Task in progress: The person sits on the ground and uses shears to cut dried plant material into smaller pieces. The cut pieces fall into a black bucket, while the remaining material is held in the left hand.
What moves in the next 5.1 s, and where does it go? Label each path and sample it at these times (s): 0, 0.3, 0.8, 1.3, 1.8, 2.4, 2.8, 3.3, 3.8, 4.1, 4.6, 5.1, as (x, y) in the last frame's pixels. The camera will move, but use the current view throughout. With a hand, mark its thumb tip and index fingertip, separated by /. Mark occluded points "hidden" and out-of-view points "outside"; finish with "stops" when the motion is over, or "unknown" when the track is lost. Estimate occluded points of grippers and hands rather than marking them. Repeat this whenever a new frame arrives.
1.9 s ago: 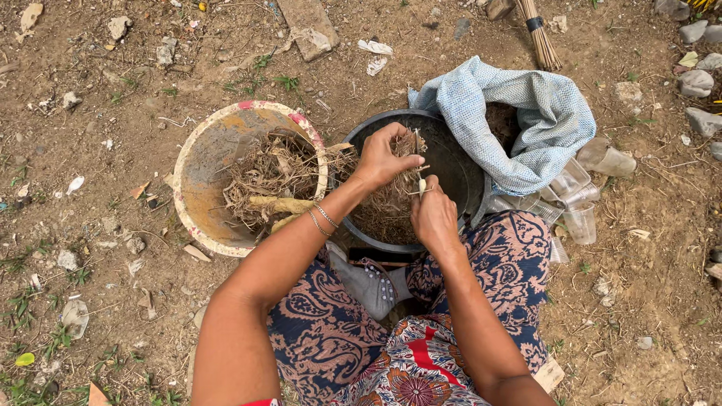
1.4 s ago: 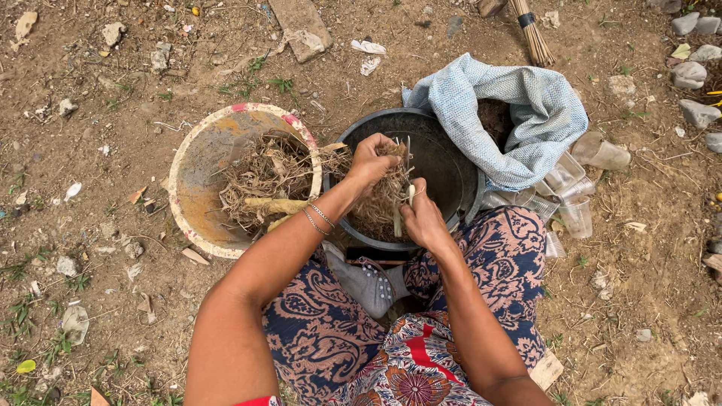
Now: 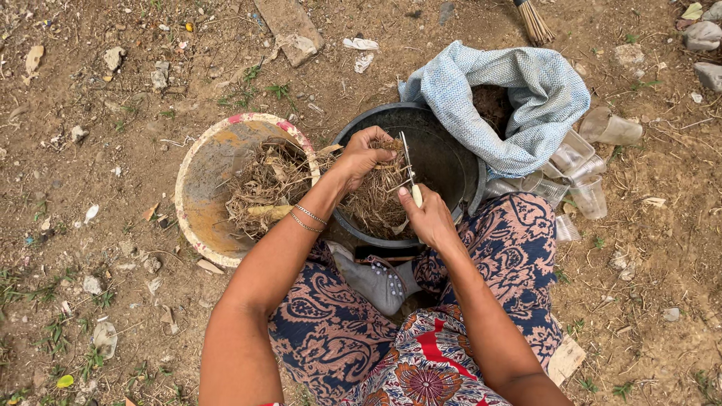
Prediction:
right hand: (402, 189)/(411, 205) (402, 188)/(410, 207) (403, 194)/(402, 205) (401, 190)/(410, 211) (402, 192)/(410, 212) (399, 201)/(397, 212) (403, 200)/(416, 214) (410, 200)/(409, 200) (411, 192)/(421, 202) (409, 190)/(422, 201) (410, 190)/(420, 213) (410, 196)/(424, 207)

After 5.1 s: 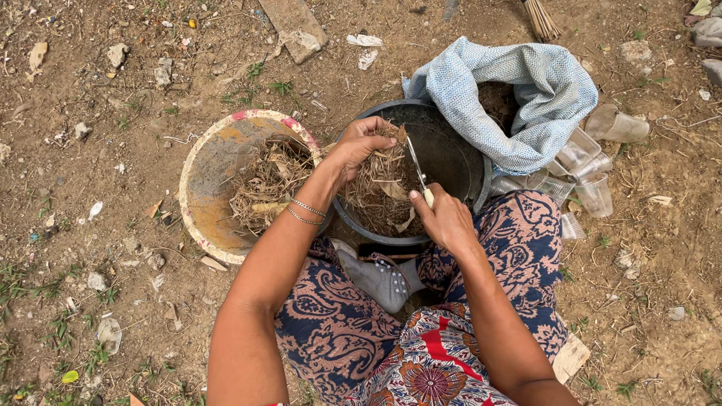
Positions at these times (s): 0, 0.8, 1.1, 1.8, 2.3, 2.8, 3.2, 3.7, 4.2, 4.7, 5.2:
shears with cream handles: (424, 185) (423, 185) (423, 183) (425, 182) (421, 187) (425, 176) (433, 176) (435, 173) (446, 172) stops
bunch of dried roots and leaves: (384, 151) (388, 161) (386, 157) (393, 157) (397, 156) (399, 165) (403, 158) (400, 158) (414, 148) (406, 148) (413, 147)
left hand: (396, 142)/(394, 133) (402, 154)/(399, 146) (397, 147)/(393, 138) (404, 153)/(399, 143) (405, 153)/(400, 145) (416, 165)/(417, 143) (414, 153)/(416, 143) (405, 149)/(413, 149) (416, 139)/(414, 135) stops
right hand: (413, 193)/(426, 204) (410, 189)/(423, 203) (413, 188)/(420, 209) (414, 186)/(430, 189) (407, 192)/(416, 210) (423, 197)/(433, 174) (423, 193)/(423, 193) (428, 204)/(439, 178) (437, 196)/(449, 172) (428, 187)/(453, 175) (432, 185)/(452, 191)

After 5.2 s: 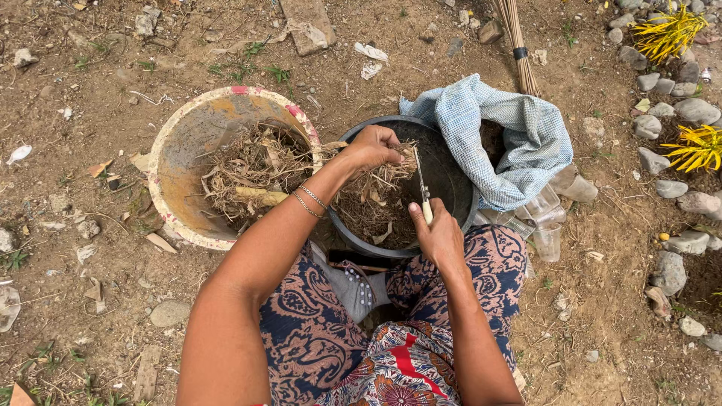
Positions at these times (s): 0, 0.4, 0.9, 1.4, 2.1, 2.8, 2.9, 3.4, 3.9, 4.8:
shears with cream handles: (424, 195) (427, 196) (427, 195) (426, 197) (420, 204) (418, 201) (418, 199) (408, 192) (402, 198) (403, 206)
bunch of dried roots and leaves: (395, 166) (399, 163) (400, 174) (397, 179) (394, 179) (392, 181) (391, 181) (367, 189) (363, 193) (359, 170)
left hand: (400, 161)/(398, 154) (411, 163)/(407, 155) (413, 169)/(414, 170) (411, 166)/(413, 171) (407, 171)/(395, 178) (403, 169)/(390, 175) (402, 168)/(391, 176) (381, 161)/(389, 169) (376, 168)/(384, 175) (372, 162)/(374, 165)
right hand: (412, 204)/(424, 214) (416, 203)/(424, 212) (416, 202)/(429, 202) (414, 204)/(423, 219) (411, 215)/(413, 227) (420, 218)/(415, 206) (419, 216)/(411, 206) (404, 225)/(418, 191) (393, 223)/(425, 198) (393, 221)/(416, 198)

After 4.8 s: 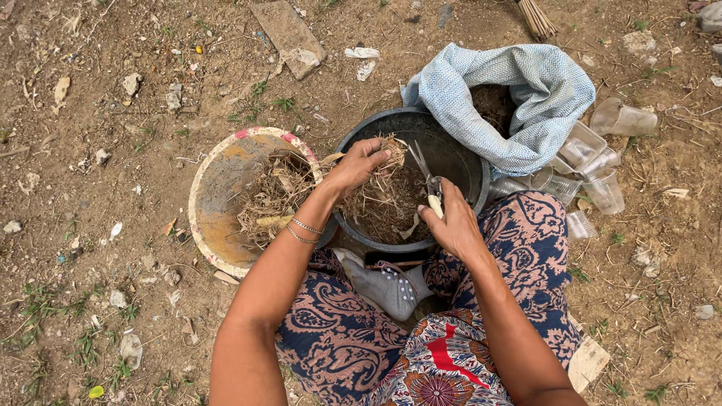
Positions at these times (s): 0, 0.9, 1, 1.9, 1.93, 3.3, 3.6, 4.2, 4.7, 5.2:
shears with cream handles: (432, 188) (425, 189) (425, 188) (422, 186) (421, 186) (423, 186) (425, 188) (423, 188) (414, 183) (416, 185)
left hand: (390, 153)/(396, 154) (400, 163)/(407, 164) (399, 163)/(407, 162) (400, 165)/(405, 167) (400, 165)/(406, 168) (398, 163)/(394, 171) (398, 157)/(400, 159) stops
right hand: (422, 207)/(446, 176) (411, 202)/(432, 186) (410, 201)/(432, 179) (407, 197)/(427, 179) (407, 198)/(428, 178) (432, 215)/(433, 185) (432, 208)/(440, 172) (412, 199)/(428, 197) (405, 193)/(418, 194) (403, 193)/(420, 193)

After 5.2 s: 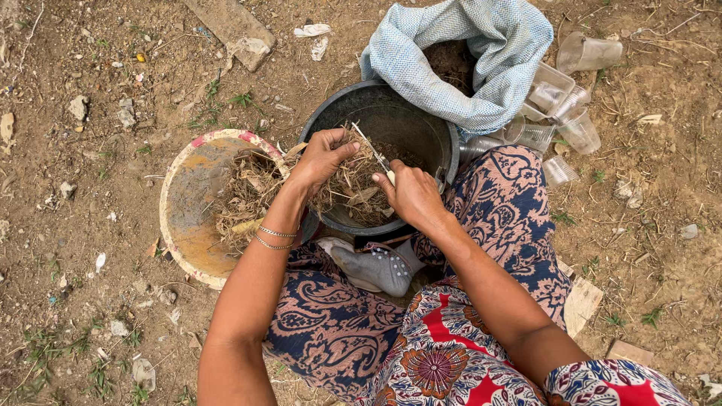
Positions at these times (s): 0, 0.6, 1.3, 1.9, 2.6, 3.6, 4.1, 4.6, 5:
bunch of dried roots and leaves: (342, 165) (339, 164) (344, 162) (347, 162) (346, 161) (354, 163) (361, 152) (369, 141) (363, 141)
left hand: (360, 147)/(363, 147) (361, 146)/(365, 144) (363, 148)/(364, 153) (365, 152)/(367, 154) (365, 151)/(366, 155) (369, 150)/(363, 160) (366, 137)/(365, 149) (391, 154)/(381, 140) (380, 146)/(369, 146)
right hand: (373, 178)/(393, 174) (382, 180)/(401, 165) (381, 181)/(402, 178) (384, 180)/(401, 161) (379, 185)/(397, 176) (380, 183)/(394, 182) (395, 183)/(384, 179) (397, 182)/(380, 180) (394, 184)/(375, 184)

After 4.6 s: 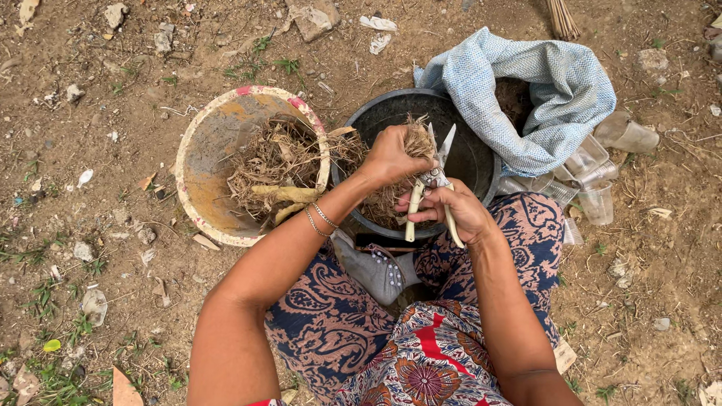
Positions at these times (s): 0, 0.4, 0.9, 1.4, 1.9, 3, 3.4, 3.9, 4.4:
shears with cream handles: (434, 178) (434, 177) (433, 178) (436, 170) (435, 174) (451, 173) (453, 168) (457, 175) (455, 176)
bunch of dried roots and leaves: (414, 147) (410, 144) (407, 142) (379, 129) (407, 159) (384, 150) (411, 142) (427, 139) (425, 127)
left hand: (432, 165)/(424, 149) (424, 155)/(414, 151) (424, 145)/(422, 151) (408, 140)/(406, 134) (415, 177)/(402, 167) (398, 125)/(404, 126) (416, 137)/(417, 143) (429, 137)/(431, 127) (427, 124)/(419, 119)
right hand: (430, 194)/(411, 187) (429, 195)/(407, 189) (427, 191)/(415, 192) (446, 190)/(454, 140) (453, 177)/(443, 143) (442, 184)/(454, 177) (445, 181)/(432, 191) (446, 188)/(437, 185) (446, 189)/(440, 183)

